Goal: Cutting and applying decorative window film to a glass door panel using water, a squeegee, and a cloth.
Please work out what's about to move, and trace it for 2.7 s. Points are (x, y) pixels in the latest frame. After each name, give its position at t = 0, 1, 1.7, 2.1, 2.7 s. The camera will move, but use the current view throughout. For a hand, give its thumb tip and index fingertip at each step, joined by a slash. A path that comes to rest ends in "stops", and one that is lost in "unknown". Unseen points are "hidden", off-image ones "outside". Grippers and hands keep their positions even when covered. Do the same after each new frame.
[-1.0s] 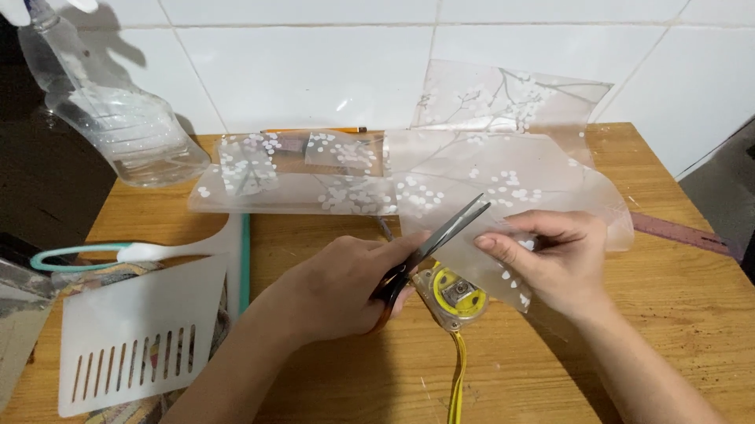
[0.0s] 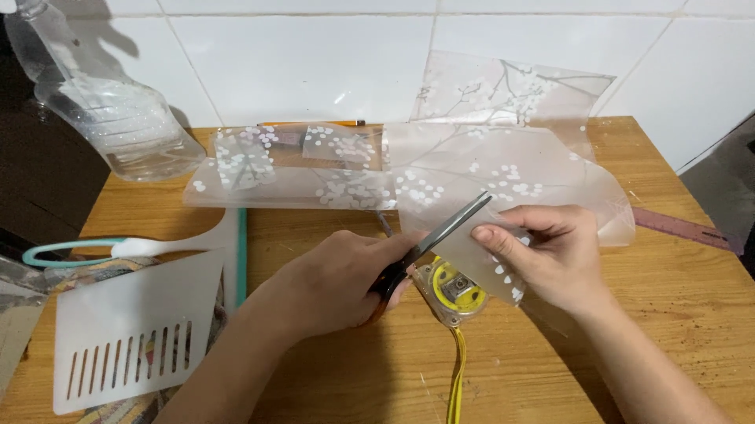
scissors with black and orange handles: (421, 250) (377, 221) (392, 238) (400, 264) (401, 270)
small piece of frosted floral window film: (486, 253) (462, 277) (515, 258) (513, 256) (508, 259)
left hand: (401, 284)/(436, 243) (435, 256)/(424, 220) (401, 287)/(421, 247) (384, 307)/(369, 295) (374, 309)/(377, 302)
right hand: (476, 235)/(478, 227) (494, 243)/(497, 296) (507, 240)/(503, 228) (504, 251)/(499, 242) (499, 258)/(496, 253)

